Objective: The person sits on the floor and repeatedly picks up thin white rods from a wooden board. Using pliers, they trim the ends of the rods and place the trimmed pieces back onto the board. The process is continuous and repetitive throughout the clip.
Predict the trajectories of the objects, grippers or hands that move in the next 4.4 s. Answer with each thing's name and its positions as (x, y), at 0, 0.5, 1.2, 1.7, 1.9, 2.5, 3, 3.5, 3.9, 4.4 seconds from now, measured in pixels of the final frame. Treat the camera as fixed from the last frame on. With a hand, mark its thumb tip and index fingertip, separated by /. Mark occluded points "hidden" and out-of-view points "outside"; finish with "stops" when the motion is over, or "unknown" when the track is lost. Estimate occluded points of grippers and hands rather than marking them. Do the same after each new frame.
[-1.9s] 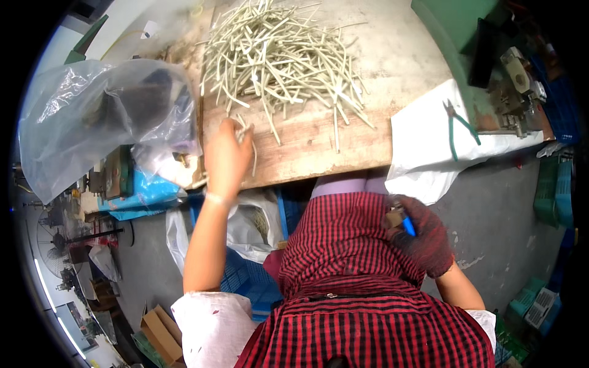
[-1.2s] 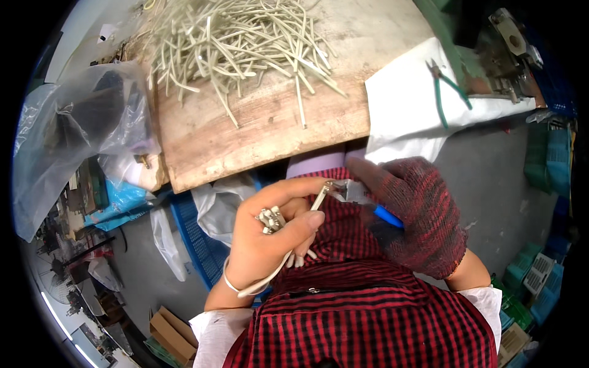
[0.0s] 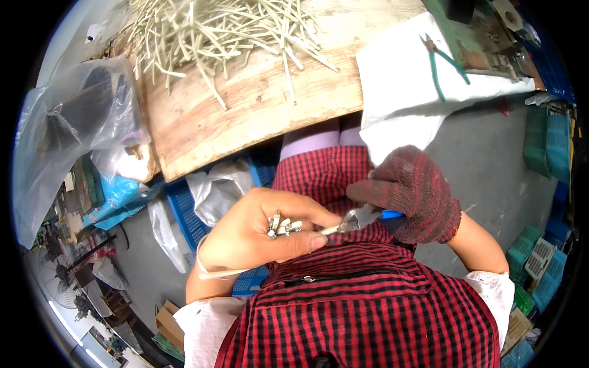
blue-handled pliers: (375, 214) (400, 163) (373, 183) (371, 181) (379, 196) (383, 217) (384, 202) (382, 185) (380, 176) (371, 183)
bunch of thin white rods: (283, 227) (247, 202) (263, 208) (270, 193) (283, 201) (284, 226) (296, 211) (278, 99) (257, 154) (276, 197)
thin white rod: (214, 90) (214, 90) (292, 215) (277, 233) (269, 240) (275, 260) (290, 249) hidden hidden hidden
thin white rod: (289, 80) (289, 80) (289, 80) (289, 80) (289, 80) (289, 80) (289, 80) (287, 71) (294, 175) (286, 233)
left hand: (322, 248)/(332, 217) (281, 189)/(288, 168) (299, 186)/(318, 155) (317, 194)/(326, 172) (323, 227)/(334, 205) (328, 249)/(338, 224) (336, 224)/(346, 206) (276, 100)/(293, 86) (304, 140)/(299, 98) (317, 197)/(326, 164)
right hand: (375, 209)/(354, 193) (384, 189)/(373, 158) (372, 202)/(363, 154) (395, 184)/(369, 152) (398, 182)/(371, 172) (391, 205)/(378, 191) (388, 201)/(371, 180) (373, 206)/(372, 174) (372, 211)/(366, 166) (381, 199)/(360, 146)

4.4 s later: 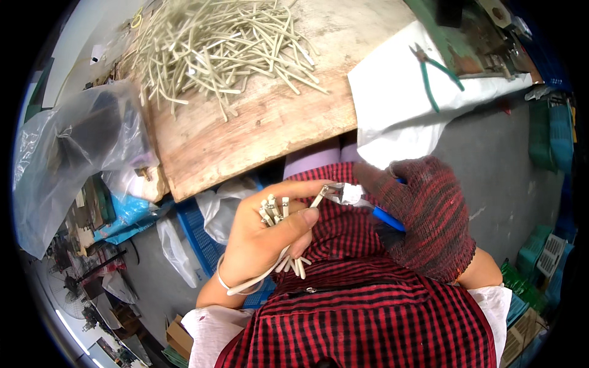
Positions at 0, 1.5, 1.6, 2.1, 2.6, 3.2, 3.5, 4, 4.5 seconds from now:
blue-handled pliers: (364, 201) (406, 197) (397, 179) (360, 201) (374, 229) (369, 219) (400, 194) (385, 190) (362, 201)
bunch of thin white rods: (276, 216) (305, 136) (194, 152) (273, 214) (300, 237) (295, 224) (258, 164) (213, 175) (275, 212)
thin white rod: (310, 83) (317, 108) (258, 129) (281, 254) (276, 268) (273, 256) hidden hidden hidden
thin white rod: hidden hidden (273, 93) (273, 93) (273, 93) (273, 93) (273, 93) (281, 194) (282, 251)
left hand: (314, 215)/(322, 184) (300, 112)/(309, 104) (225, 109)/(214, 88) (311, 210)/(319, 181) (324, 261)/(338, 242) (325, 241)/(333, 225) (284, 159)/(290, 136) (271, 152)/(275, 116) (312, 209)/(321, 186)
right hand: (375, 215)/(351, 167) (391, 209)/(390, 171) (382, 216)/(378, 174) (380, 210)/(357, 174) (397, 207)/(374, 201) (397, 212)/(375, 195) (388, 221)/(382, 183) (375, 222)/(370, 181) (381, 210)/(357, 171)

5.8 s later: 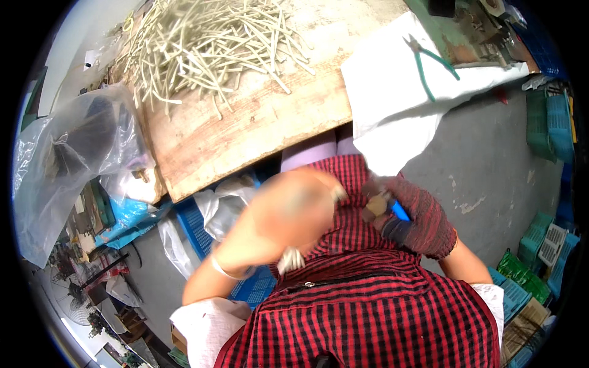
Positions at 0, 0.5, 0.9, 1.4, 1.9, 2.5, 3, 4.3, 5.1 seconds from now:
blue-handled pliers: (391, 201) (392, 178) (358, 187) (368, 207) (372, 221) (365, 209) (386, 200) (358, 186) (364, 215)
bunch of thin white rods: (296, 216) (179, 117) (271, 211) (277, 217) (297, 230) (287, 212) (267, 69) (269, 195) (285, 219)
thin white rod: (277, 80) (219, 66) (293, 240) (269, 254) (274, 263) (270, 252) hidden hidden hidden
thin white rod: hidden hidden hidden hidden hidden hidden hidden (278, 231) (269, 252)
left hand: (324, 210)/(333, 192) (216, 73)/(212, 53) (312, 200)/(317, 171) (309, 235)/(325, 216) (317, 255)/(332, 233) (315, 230)/(330, 217) (248, 62)/(269, 50) (306, 187)/(310, 169) (312, 247)/(322, 226)
right hand: (377, 221)/(370, 187) (385, 203)/(370, 168) (371, 204)/(353, 157) (396, 200)/(370, 180) (393, 196)/(376, 190) (392, 198)/(371, 186) (372, 212)/(374, 183) (377, 198)/(357, 152) (382, 195)/(357, 186)

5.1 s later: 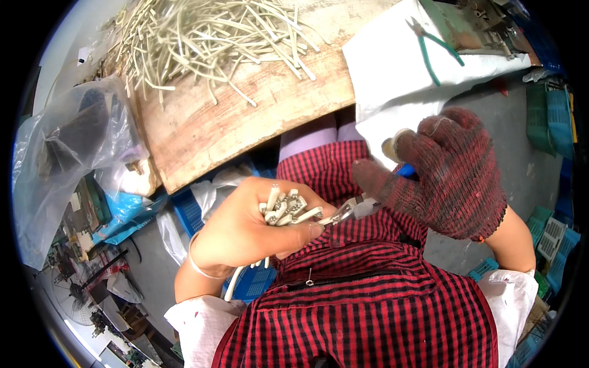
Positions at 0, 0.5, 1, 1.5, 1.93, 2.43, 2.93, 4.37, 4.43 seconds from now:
blue-handled pliers: (372, 203) (380, 215) (398, 200) (398, 170) (353, 137) (358, 183) (371, 198) (382, 196) (381, 193)
bunch of thin white rods: (285, 210) (283, 216) (295, 211) (310, 114) (242, 176) (261, 200) (272, 209) (278, 197) (277, 195)
thin white rod: hidden hidden hidden (311, 69) (270, 215) (274, 238) (264, 247) (272, 240) (272, 239)
left hand: (315, 239)/(326, 216) (324, 244)/(334, 220) (336, 229)/(351, 202) (303, 104)/(325, 84) (276, 151)/(272, 135) (300, 198)/(311, 168) (305, 235)/(322, 209) (314, 216)/(330, 193) (313, 214)/(329, 192)
right hand: (390, 182)/(364, 172) (380, 206)/(363, 189) (386, 207)/(376, 178) (384, 196)/(383, 160) (351, 174)/(334, 141) (375, 196)/(353, 150) (406, 194)/(374, 176) (393, 199)/(372, 170) (393, 198)/(371, 169)

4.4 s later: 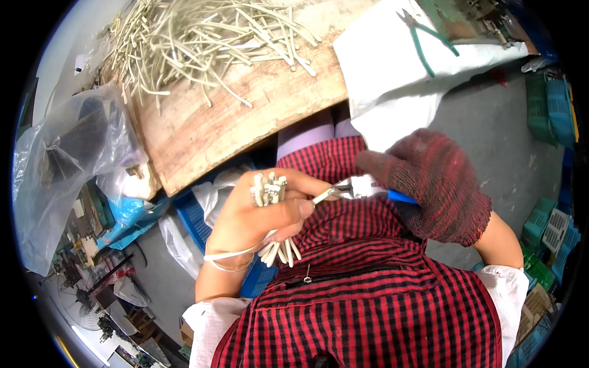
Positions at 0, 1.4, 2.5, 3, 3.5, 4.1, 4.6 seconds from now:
blue-handled pliers: (375, 189) (359, 170) (376, 206) (388, 202) (408, 163) (356, 169) (351, 176)
bunch of thin white rods: (271, 194) (256, 194) (287, 214) (296, 213) (294, 93) (264, 194) (256, 193)
thin white rod: hidden (280, 223) (268, 254) (279, 251) hidden hidden hidden
thin white rod: hidden hidden hidden hidden hidden (296, 216) (267, 238)
left hand: (307, 211)/(322, 189) (298, 178)/(306, 148) (319, 246)/(334, 219) (332, 230)/(347, 209) (290, 78)/(306, 61) (300, 177)/(306, 158) (301, 187)/(306, 165)
right hand: (389, 193)/(364, 164) (367, 188)/(350, 130) (400, 184)/(381, 176) (394, 192)/(377, 171) (393, 186)/(393, 148) (369, 184)/(345, 135) (378, 180)/(344, 145)

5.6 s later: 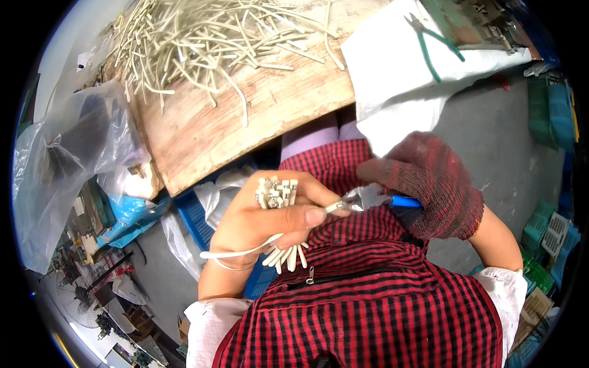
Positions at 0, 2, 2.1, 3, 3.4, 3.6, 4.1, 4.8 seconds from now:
blue-handled pliers: (381, 198) (379, 183) (390, 175) (364, 178) (358, 184) (369, 205) (376, 222) (407, 180)
bunch of thin white rods: (278, 198) (280, 200) (274, 197) (260, 199) (259, 199) (277, 217) (301, 235) (328, 24)
thin white rod: (240, 93) (240, 93) (240, 93) (286, 229) (269, 241) (263, 258) (276, 271) hidden
left hand: (319, 217)/(335, 206) (314, 201)/(320, 189) (313, 197)/(318, 184) (302, 195)/(302, 149) (306, 196)/(310, 172) (316, 235)/(326, 216) (329, 261)/(340, 235) (335, 28)/(319, 15)
right hand: (387, 195)/(363, 175) (404, 184)/(377, 151) (405, 184)/(381, 149) (370, 202)/(353, 142) (386, 193)/(349, 151) (398, 193)/(378, 177) (399, 194)/(390, 177) (398, 186)/(394, 148)

